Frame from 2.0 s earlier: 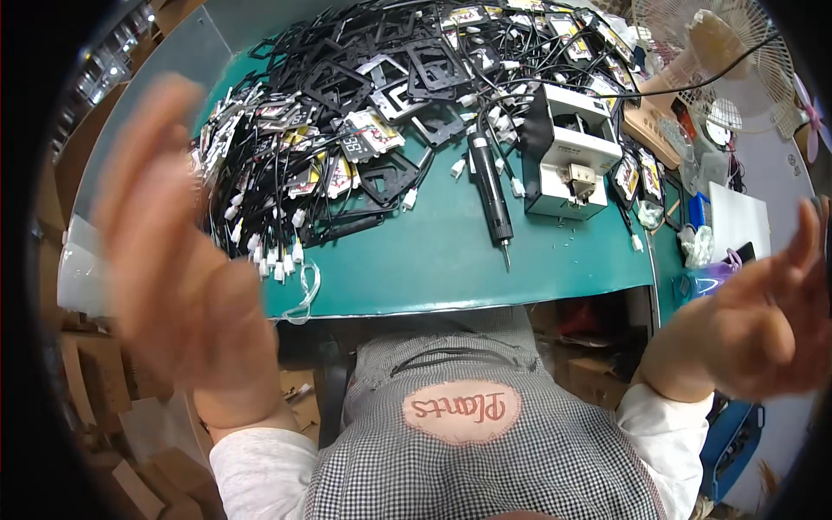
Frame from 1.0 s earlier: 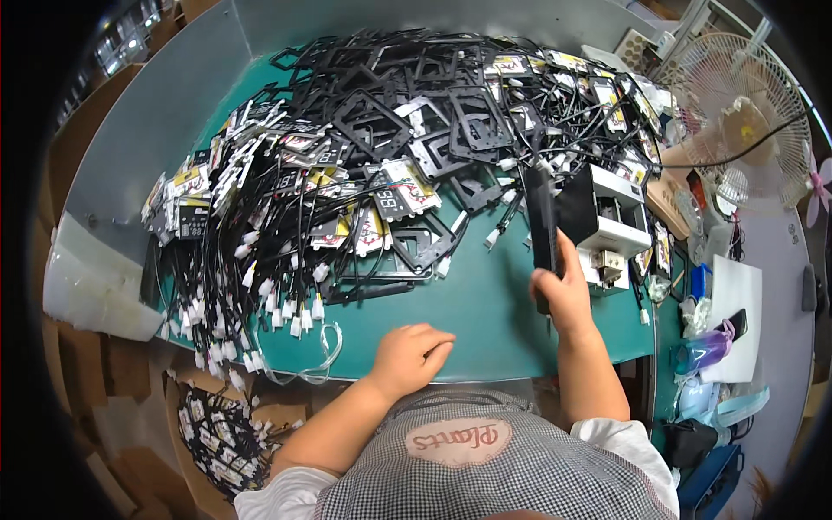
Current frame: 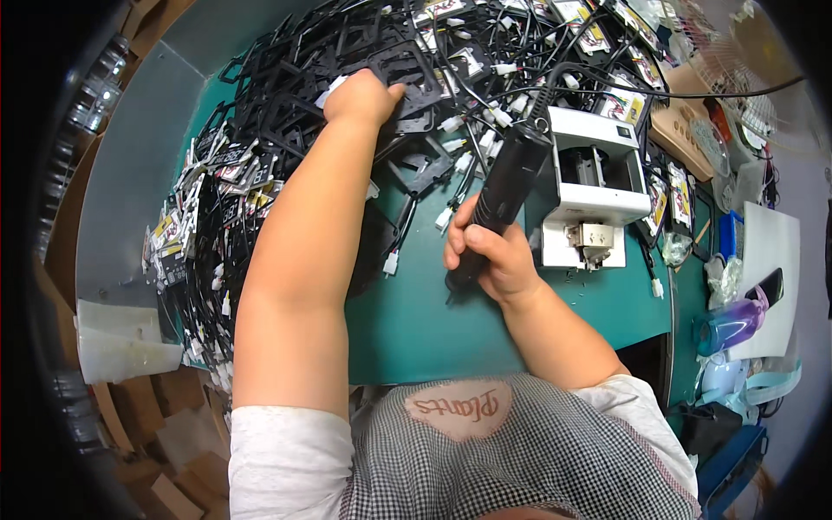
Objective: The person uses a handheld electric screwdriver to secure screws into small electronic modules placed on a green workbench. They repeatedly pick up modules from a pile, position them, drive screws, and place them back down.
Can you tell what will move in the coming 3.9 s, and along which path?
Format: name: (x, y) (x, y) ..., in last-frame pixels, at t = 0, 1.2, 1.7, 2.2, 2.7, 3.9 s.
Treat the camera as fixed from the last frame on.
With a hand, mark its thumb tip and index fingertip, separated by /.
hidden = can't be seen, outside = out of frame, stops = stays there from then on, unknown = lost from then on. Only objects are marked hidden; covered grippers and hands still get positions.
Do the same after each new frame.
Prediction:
black electric screwdriver: (501, 201) (517, 189) (562, 202) (567, 286) (580, 307) (667, 130)
black plastic bezel frame: hidden hidden (372, 123) (418, 240) (459, 320) (476, 315)
glossy black plastic frame: (407, 84) (432, 183) stops
left hand: (401, 89)/(368, 88) (373, 89)/(362, 87) (416, 147)/(387, 140) (389, 219)/(378, 216) (447, 357)/(450, 320) (471, 352)/(466, 314)
right hand: (467, 231)/(461, 218) (489, 196)/(475, 189) (538, 200)/(513, 188) (631, 226)/(558, 211) (637, 264)/(603, 205) (642, 122)/(641, 121)

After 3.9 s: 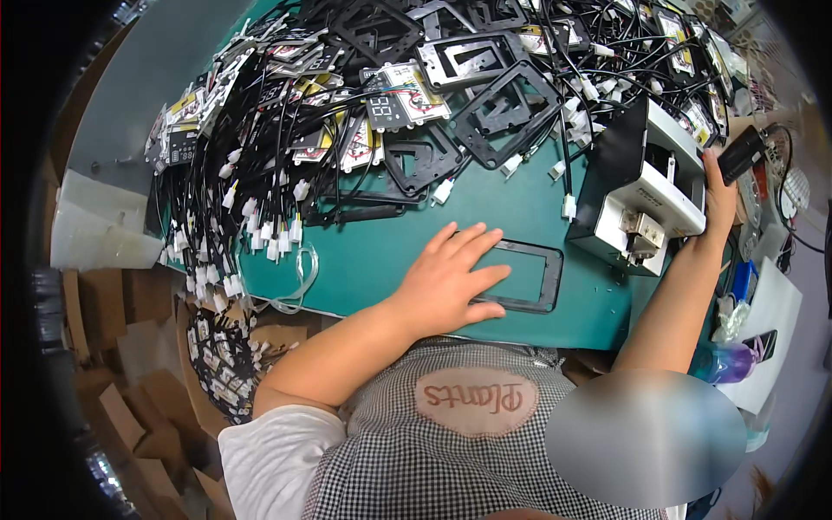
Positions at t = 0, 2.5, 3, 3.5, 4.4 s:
black electric screwdriver: (732, 162) (730, 298) (708, 319) (680, 324) (689, 329)
white display module with cable: (416, 94) (249, 122) (400, 141) (400, 141) (418, 125)
left hand: (497, 314)/(505, 270) (209, 145)/(254, 63) (502, 276)/(525, 228) (536, 293)/(535, 296) (412, 143)/(402, 106)
right hand: (708, 149)/(704, 148) (727, 376)/(729, 259) (748, 398)/(750, 296) (728, 405)/(729, 302) (731, 410)/(732, 307)

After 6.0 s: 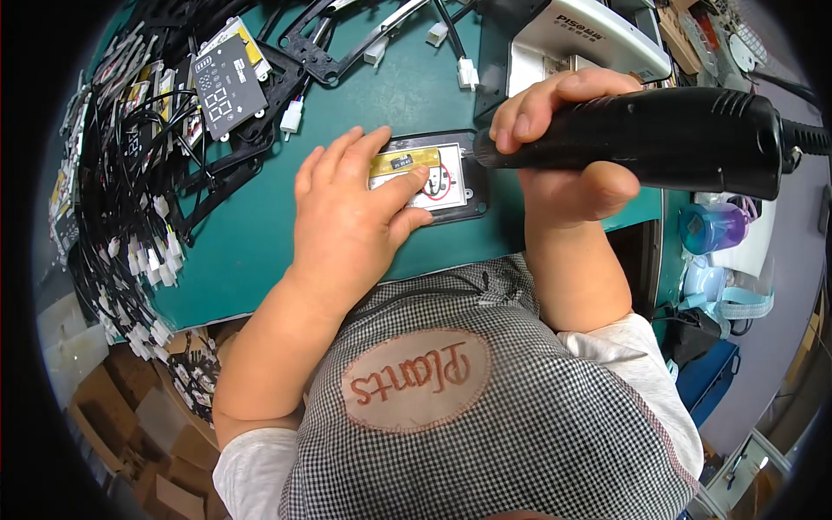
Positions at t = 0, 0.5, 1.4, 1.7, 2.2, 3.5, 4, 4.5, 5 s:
black electric screwdriver: (630, 136) (703, 160) (741, 135) (737, 123) (721, 125) (743, 148) (713, 131) (495, 225) (439, 220)
black plastic bezel frame: (421, 178) (422, 176) (420, 178) (422, 177) (423, 181) (422, 179) (423, 179) (387, 186) (383, 185)
white display module with cable: (419, 178) (420, 175) (423, 175) (424, 175) (421, 178) (417, 178) (417, 178) (365, 196) (343, 199)
left hand: (417, 219)/(420, 172) (414, 217)/(415, 172) (392, 221)/(405, 172) (375, 213)/(401, 173) (375, 221)/(400, 172) (370, 221)/(389, 172) (367, 221)/(388, 171) (361, 223)/(358, 153) (374, 218)/(365, 152)
right hand: (630, 209)/(553, 68) (750, 259)/(694, 99) (786, 224)/(762, 104) (779, 209)/(746, 83) (783, 227)/(731, 76) (791, 258)/(770, 110) (777, 242)/(722, 82) (572, 383)/(422, 149) (444, 366)/(365, 148)

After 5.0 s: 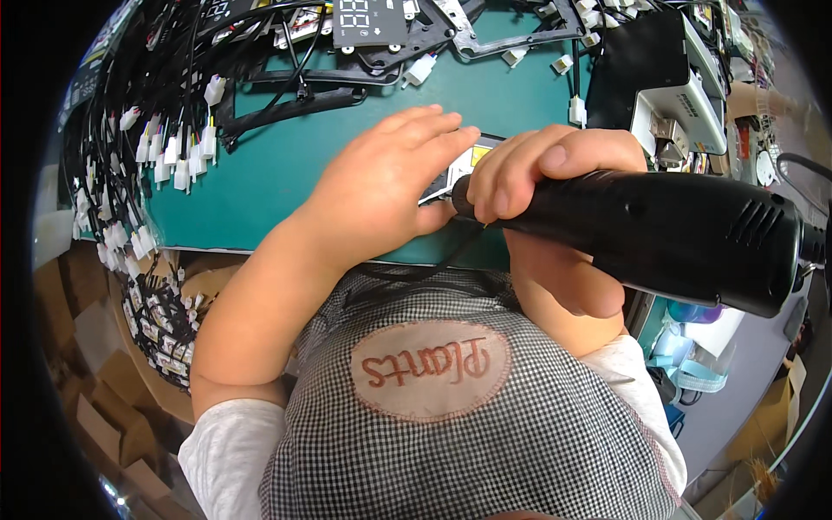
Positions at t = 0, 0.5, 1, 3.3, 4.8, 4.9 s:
black electric screwdriver: (624, 224) (652, 204) (724, 277) (747, 261) (715, 242) (709, 234)
white display module with cable: (369, 16) (369, 16) (369, 16) hidden (489, 187) (481, 185)
right hand: (596, 336)/(546, 139) (684, 310)/(623, 150) (752, 372)/(754, 250) (759, 340)/(774, 232) (731, 339)/(734, 194) (726, 329)/(720, 183)

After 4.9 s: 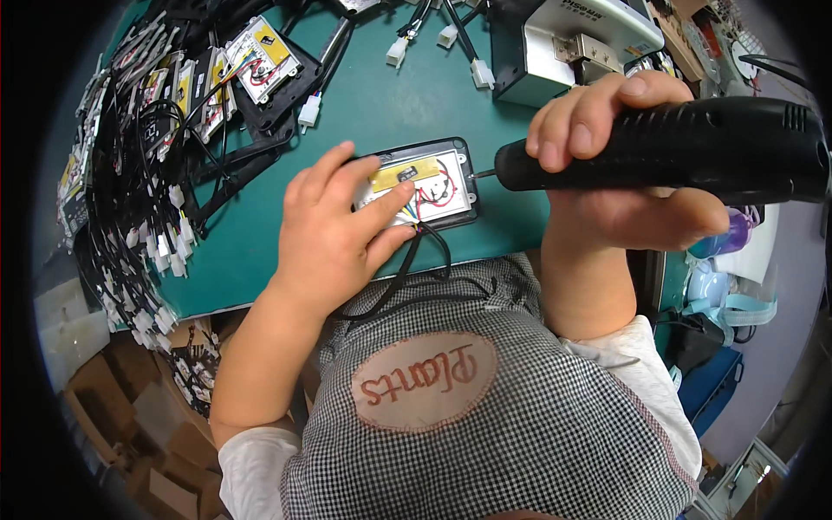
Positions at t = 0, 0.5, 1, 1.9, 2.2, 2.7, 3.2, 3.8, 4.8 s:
black electric screwdriver: (657, 152) (600, 97) (611, 88) (689, 142) (651, 156) (633, 161) (735, 108) (681, 159) (602, 191)
black plastic bezel frame: (413, 187) (407, 186) (418, 184) (453, 175) (448, 176) (438, 177) (455, 175) (431, 177) (387, 196)
white display module with cable: (413, 188) (402, 188) (413, 186) (443, 179) (440, 179) (434, 180) (442, 179) (427, 179) (385, 196)
left hand: (397, 234)/(405, 189) (381, 232)/(394, 188) (393, 230)/(406, 186) (404, 222)/(420, 179) (413, 221)/(423, 179) (409, 223)/(423, 178) (405, 223)/(418, 178) (411, 227)/(419, 172) (376, 229)/(382, 177)
right hand: (727, 270)/(639, 80) (660, 181)/(550, 56) (647, 141)/(561, 57) (751, 238)/(668, 90) (690, 257)/(594, 106) (648, 242)/(555, 114) (788, 175)/(734, 69) (780, 255)/(723, 96) (744, 285)/(635, 104)

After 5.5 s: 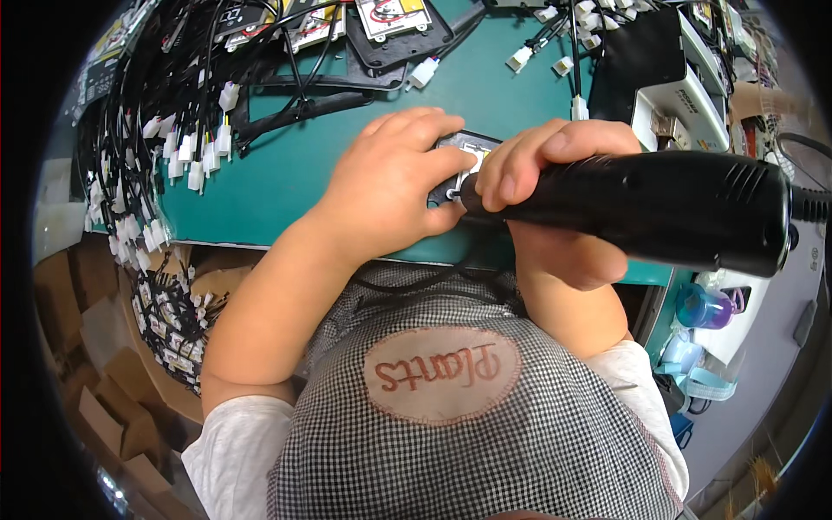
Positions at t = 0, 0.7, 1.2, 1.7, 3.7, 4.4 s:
black electric screwdriver: (624, 205) (720, 192) (748, 177) (736, 166) (790, 238) (786, 205)
black plastic bezel frame: (478, 175) (497, 156) outside hidden hidden hidden
white display module with cable: (477, 170) (495, 156) outside hidden hidden hidden
black plastic bezel frame: hidden hidden hidden outside (565, 200) (565, 200)
white display module with cable: (391, 12) (391, 12) (391, 12) (391, 12) hidden (186, 61)
left hand: (448, 203)/(464, 160) (405, 162)/(447, 117) outside outside unknown
right hand: (615, 315)/(550, 137) (767, 237)/(742, 173) (775, 225)/(747, 167) (771, 215)/(735, 150) (792, 297)/(791, 192) (808, 262)/(777, 157)

